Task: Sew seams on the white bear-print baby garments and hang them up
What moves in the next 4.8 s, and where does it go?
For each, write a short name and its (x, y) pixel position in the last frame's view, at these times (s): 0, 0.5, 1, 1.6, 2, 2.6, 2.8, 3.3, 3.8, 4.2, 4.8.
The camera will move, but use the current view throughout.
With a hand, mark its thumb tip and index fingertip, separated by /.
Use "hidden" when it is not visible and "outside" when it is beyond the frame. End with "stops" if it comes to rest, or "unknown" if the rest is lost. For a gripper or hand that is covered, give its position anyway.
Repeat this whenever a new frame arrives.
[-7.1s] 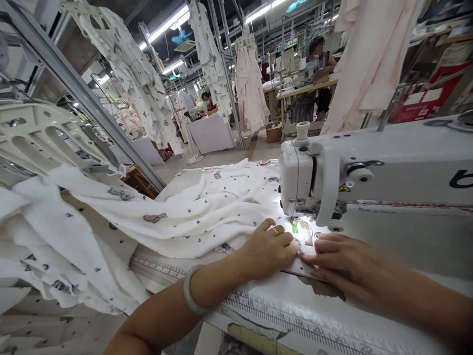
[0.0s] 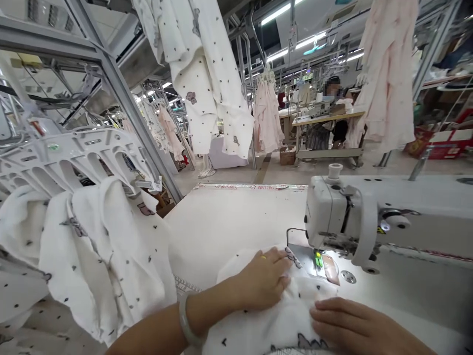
small white ruffled bear-print garment piece: (266, 308) (263, 282) (261, 275) (267, 265) (266, 262) (264, 259) (263, 259) (260, 260) (256, 261) (256, 259) (236, 288)
left hand: (291, 279)/(296, 264) (296, 258)/(306, 256) (306, 290)/(314, 280) (308, 277)/(317, 268) (307, 274)/(318, 267) (303, 268)/(318, 272) (307, 273)/(318, 277) (308, 274)/(321, 278) (301, 262)/(315, 262) (299, 260)/(316, 262) (270, 222)/(279, 220)

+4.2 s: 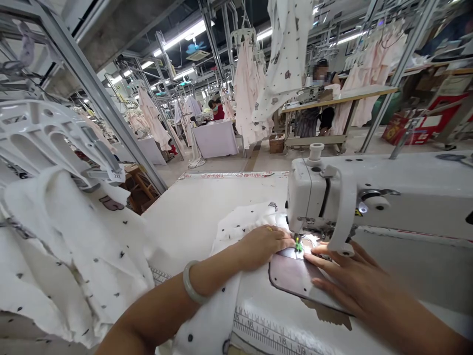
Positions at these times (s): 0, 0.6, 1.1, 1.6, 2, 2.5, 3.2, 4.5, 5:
small white ruffled bear-print garment piece: (238, 247) (220, 275) (225, 289) (241, 301) (247, 300) (251, 296) (253, 282) (258, 268) (254, 267)
left hand: (280, 244)/(296, 246) (254, 209)/(263, 207) (254, 246)/(249, 218) (301, 264)/(293, 249) (288, 264)/(293, 256) (284, 265)/(297, 256) (284, 257)/(298, 255) (279, 249)/(296, 247) (274, 237)/(284, 231)
right hand: (314, 277)/(297, 256) (269, 352)/(272, 325) (290, 318)/(275, 281) (315, 286)/(308, 272) (313, 298)/(299, 285) (311, 276)/(295, 256) (313, 284)/(294, 259) (316, 278)/(302, 258) (322, 266)/(313, 260)

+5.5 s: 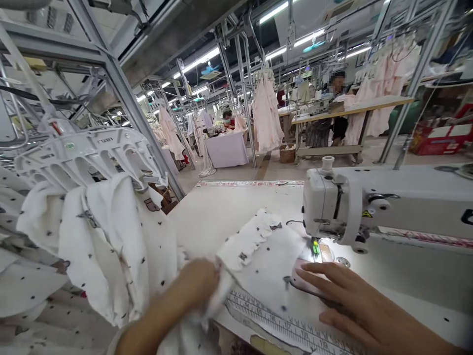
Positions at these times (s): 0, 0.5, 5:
small white ruffled bear-print garment piece: (255, 258) (282, 286) (237, 235)
large white bear-print garment panel: (144, 242) (144, 242) (225, 303)
left hand: (220, 287)/(213, 299) (306, 293)/(304, 264) (305, 265)/(295, 259)

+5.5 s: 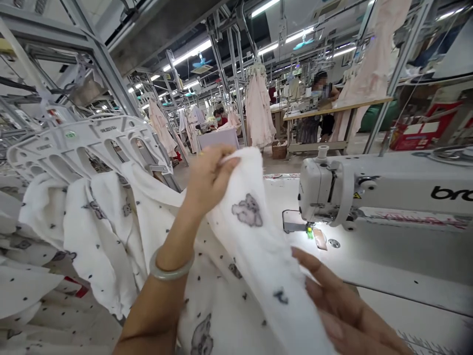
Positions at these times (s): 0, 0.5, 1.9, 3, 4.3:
small white ruffled bear-print garment piece: (240, 225) (240, 225) (240, 225) (240, 225) (251, 231)
large white bear-print garment panel: (229, 271) (226, 279) (223, 261) (224, 271) (229, 265)
left hand: (242, 165)/(240, 165) (300, 237)/(299, 231) (309, 249)/(301, 249) (303, 236)/(301, 239) (298, 251)/(299, 253)

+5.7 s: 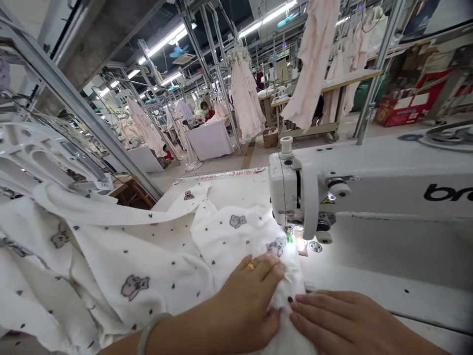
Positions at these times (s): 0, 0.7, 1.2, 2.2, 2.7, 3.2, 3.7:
left hand: (280, 311)/(291, 274) (274, 259)/(275, 259) (275, 266)/(281, 265) (274, 250)/(269, 255) (280, 261)/(291, 263) (286, 267)/(289, 271) (285, 277)/(296, 273)
right hand: (325, 332)/(287, 317) (298, 279)/(286, 264) (308, 313)/(296, 305) (309, 294)/(299, 291) (302, 277)/(288, 268) unknown

